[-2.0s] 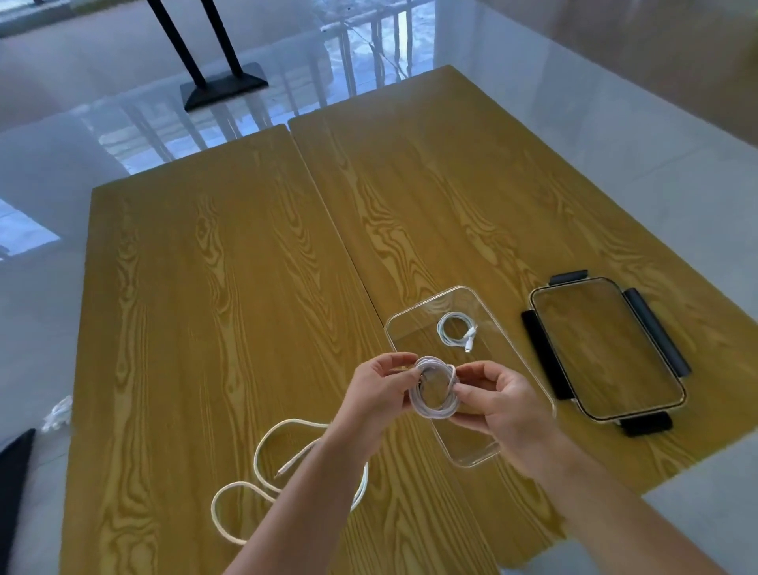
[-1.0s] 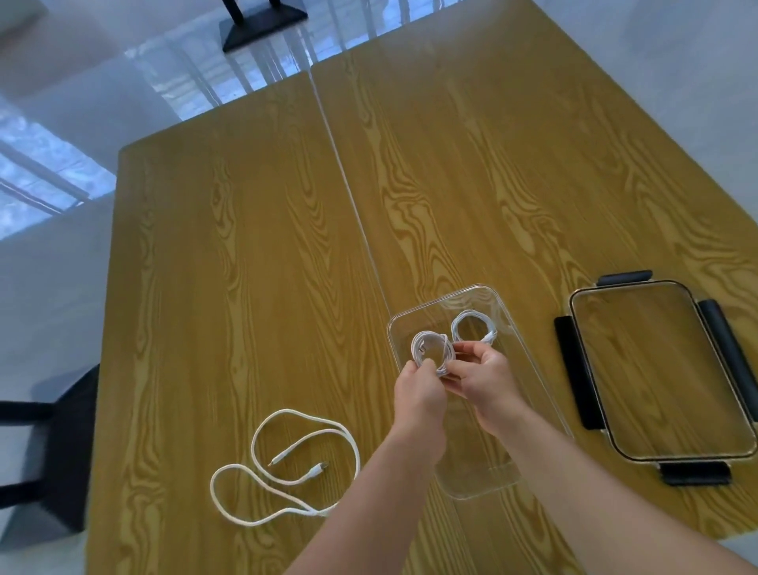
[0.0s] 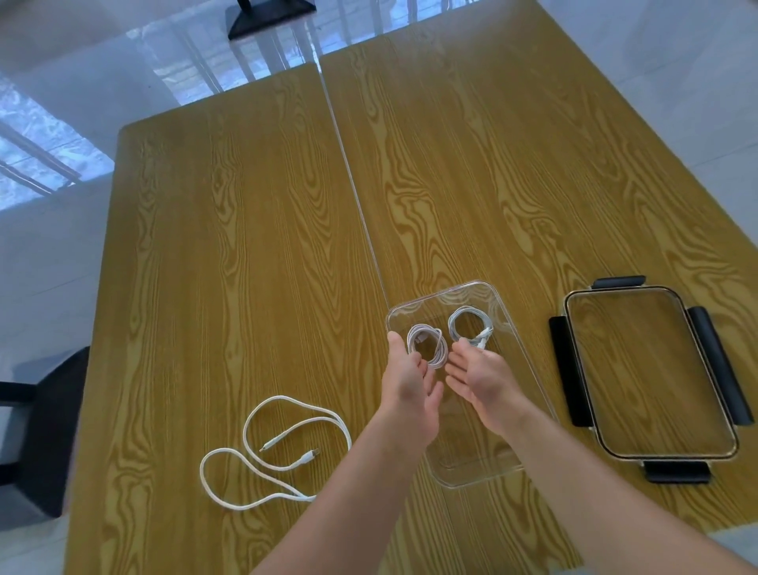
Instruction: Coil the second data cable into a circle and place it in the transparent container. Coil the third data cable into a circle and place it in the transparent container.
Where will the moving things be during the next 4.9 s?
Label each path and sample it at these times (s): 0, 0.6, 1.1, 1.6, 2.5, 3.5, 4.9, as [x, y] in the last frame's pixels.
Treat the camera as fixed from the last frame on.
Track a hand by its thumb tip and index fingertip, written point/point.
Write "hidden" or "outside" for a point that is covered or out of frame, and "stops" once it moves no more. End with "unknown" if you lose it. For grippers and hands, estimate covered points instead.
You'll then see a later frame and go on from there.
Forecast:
thicker white data cable: [278, 454] [278, 454] [278, 454] [274, 457] [267, 457] [150, 531] [87, 549]
left hand: [396, 333]/[421, 356] [258, 421]/[286, 426] [217, 474]/[224, 475] [249, 457]/[258, 459] [255, 455]/[256, 459] [94, 405]/[85, 407] outside
right hand: [456, 343]/[446, 348] [410, 360]/[390, 367] [321, 417]/[314, 423] [318, 433]/[315, 429] [312, 410]/[317, 423] [217, 421]/[223, 385] [112, 364]/[86, 376]

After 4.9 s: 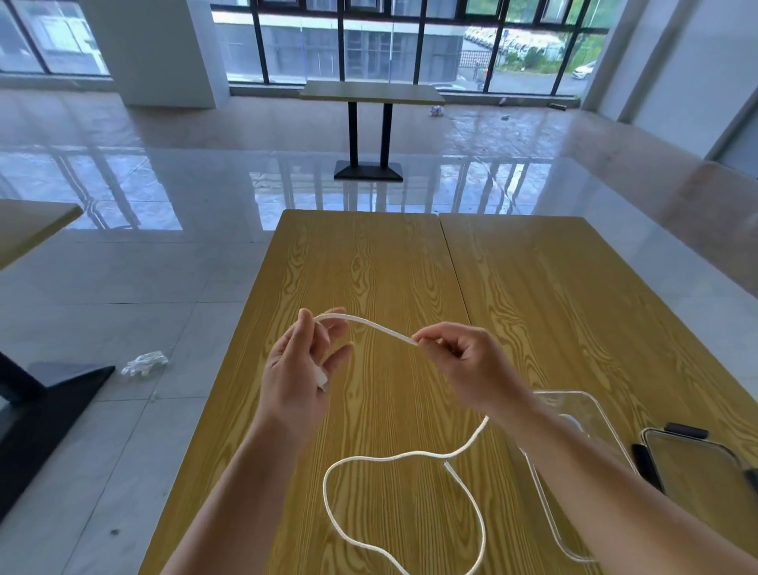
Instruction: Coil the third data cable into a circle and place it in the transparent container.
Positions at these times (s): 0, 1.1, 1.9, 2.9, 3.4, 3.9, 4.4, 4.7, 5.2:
thicker white data cable: [405, 453] [364, 433] [385, 422] [379, 355] [372, 393] [364, 366] [364, 375] [362, 353] [359, 361]
left hand: [304, 309]/[326, 346] [266, 336]/[282, 335] [285, 326]/[294, 315] [268, 316]/[277, 302] [270, 307]/[285, 294] [353, 322]/[388, 340] [353, 347]/[365, 375] [344, 329]/[369, 328] [333, 323]/[353, 317]
right hand: [424, 340]/[411, 342] [369, 429]/[360, 440] [402, 419]/[395, 437] [416, 371]/[408, 384] [398, 401]/[390, 409] [391, 338]/[391, 361] [426, 344]/[422, 348] [416, 343]/[404, 346] [398, 388]/[406, 411]

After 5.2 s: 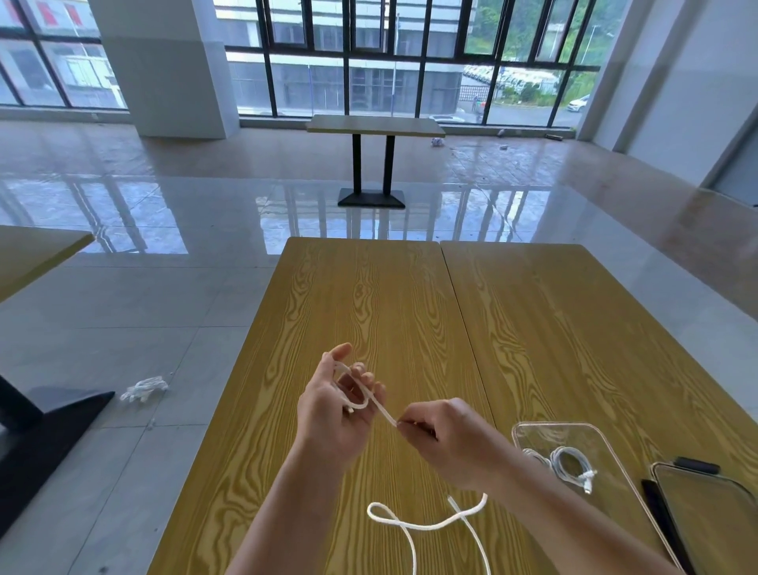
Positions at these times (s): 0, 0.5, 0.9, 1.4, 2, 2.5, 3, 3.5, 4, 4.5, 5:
thicker white data cable: [361, 394] [331, 392] [364, 414] [374, 424] [373, 375] [369, 379] [343, 403] [382, 395] [355, 414] [344, 372] [319, 375]
left hand: [336, 355]/[355, 349] [261, 351]/[273, 343] [340, 334]/[370, 338] [354, 345]/[382, 355] [354, 303]/[384, 312] [330, 299]/[356, 306] [306, 317]/[331, 321] [385, 343]/[417, 370] [362, 369]/[379, 401] [318, 344]/[349, 344] [284, 331]/[307, 329]
right hand: [400, 422]/[408, 445] [421, 422]/[418, 431] [414, 354]/[412, 372] [424, 353]/[420, 367] [419, 408]/[404, 377] [376, 456]/[358, 424] [398, 417]/[392, 426] [404, 351]/[404, 365] [441, 370]/[439, 373] [410, 401]/[413, 418] [395, 420]/[405, 439]

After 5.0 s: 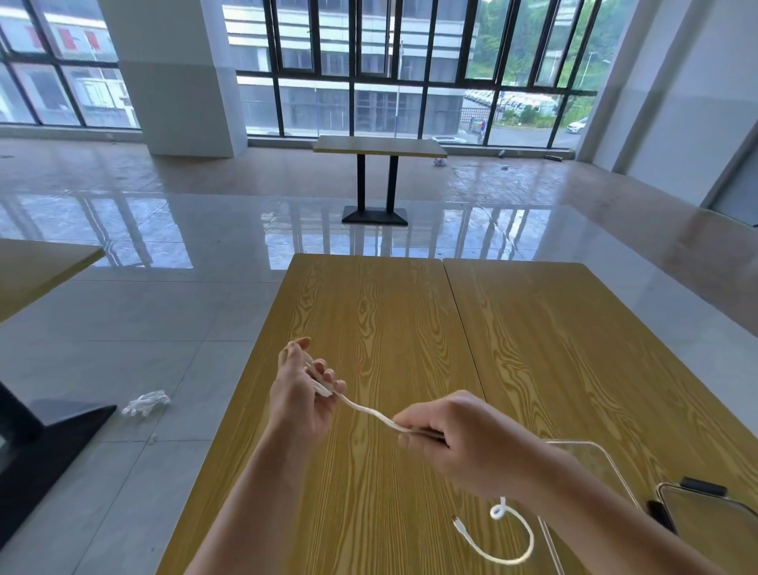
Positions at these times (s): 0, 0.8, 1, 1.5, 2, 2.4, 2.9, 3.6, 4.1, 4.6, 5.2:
thicker white data cable: [327, 388] [393, 418] [393, 416] [380, 418] [374, 373] [360, 375] [319, 375] [390, 406] [358, 394] [370, 370] [317, 367]
left hand: [293, 345]/[315, 343] [398, 364]/[428, 404] [405, 361]/[431, 407] [399, 377]/[407, 401] [356, 342]/[382, 338] [346, 343]/[362, 339] [303, 340]/[323, 336] [398, 348]/[423, 384] [365, 349]/[385, 370] [352, 332]/[384, 335] [292, 329]/[318, 335]
right hand: [401, 432]/[411, 451] [408, 374]/[425, 394] [407, 355]/[434, 386] [413, 369]/[417, 378] [414, 377]/[418, 402] [395, 406]/[406, 438] [410, 402]/[407, 421] [398, 348]/[406, 364] [435, 354]/[438, 360] [411, 363]/[414, 388] [405, 424]/[400, 442]

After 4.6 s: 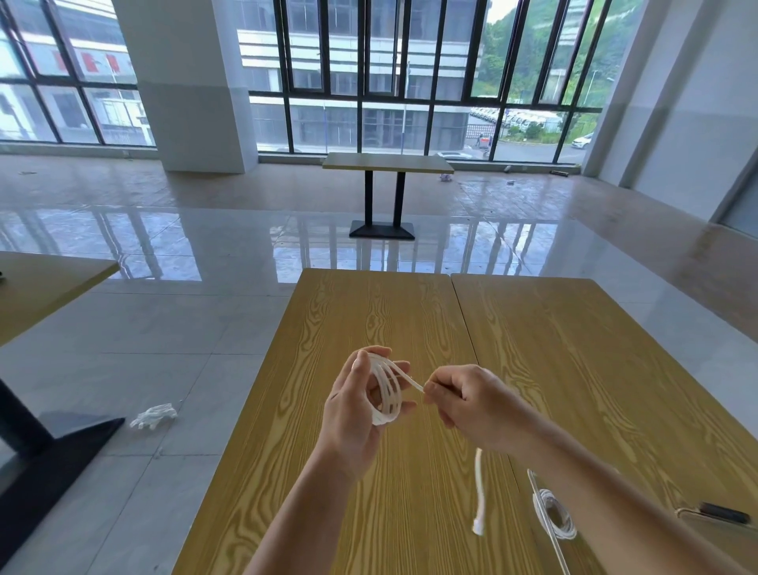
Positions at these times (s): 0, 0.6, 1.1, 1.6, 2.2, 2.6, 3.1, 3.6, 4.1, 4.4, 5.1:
thicker white data cable: [383, 389] [330, 386] [390, 417] [406, 443] [388, 406] [384, 404] [386, 401] [378, 398] [388, 410] [402, 422] [379, 399]
left hand: [365, 350]/[397, 354] [305, 346]/[330, 353] [382, 359]/[413, 386] [434, 414]/[436, 425] [380, 368]/[400, 372] [370, 369]/[390, 367] [370, 368]/[385, 369] [352, 361]/[375, 363] [370, 364]/[392, 376] [399, 374]/[429, 396] [350, 364]/[378, 365]
right hand: [424, 383]/[427, 408] [418, 445]/[413, 463] [405, 384]/[407, 395] [418, 390]/[433, 394] [461, 375]/[446, 373] [462, 385]/[443, 381] [456, 395]/[453, 407] [437, 438]/[425, 440] [412, 441]/[407, 450] [414, 407]/[411, 399] [427, 432]/[428, 435]

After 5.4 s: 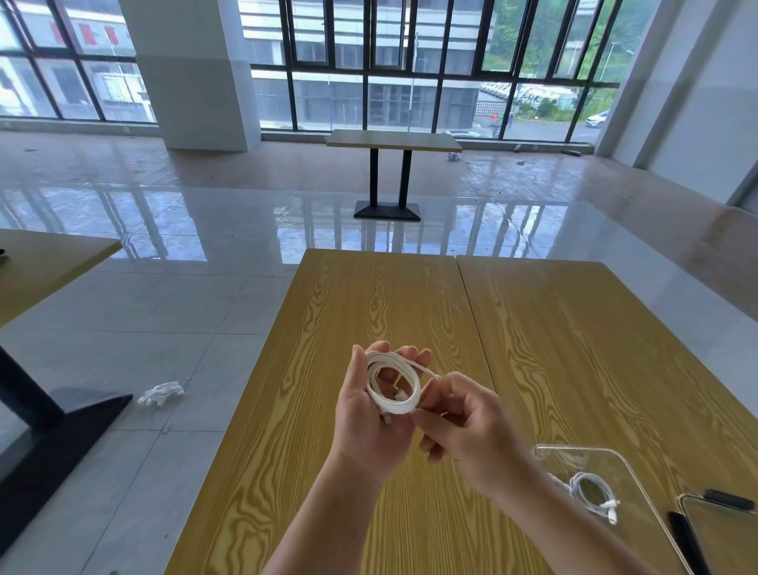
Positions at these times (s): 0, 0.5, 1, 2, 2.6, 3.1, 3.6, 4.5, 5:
thicker white data cable: [393, 382] [404, 387] [383, 384] [414, 387] [423, 395] [421, 411] [412, 409] [416, 380] [411, 390]
left hand: [362, 343]/[394, 347] [389, 351]/[408, 359] [369, 350]/[386, 354] [407, 357]/[419, 347] [409, 375]/[417, 371] [414, 382]/[431, 391] [410, 379]/[431, 380] [402, 358]/[420, 358] [395, 365]/[407, 363]
right hand: [415, 415]/[424, 412] [391, 407]/[394, 400] [445, 394]/[436, 389] [420, 405]/[422, 380] [434, 409]/[427, 379] [437, 411]/[424, 386] [442, 402]/[446, 395] [406, 435]/[409, 437] [406, 464]/[415, 473]

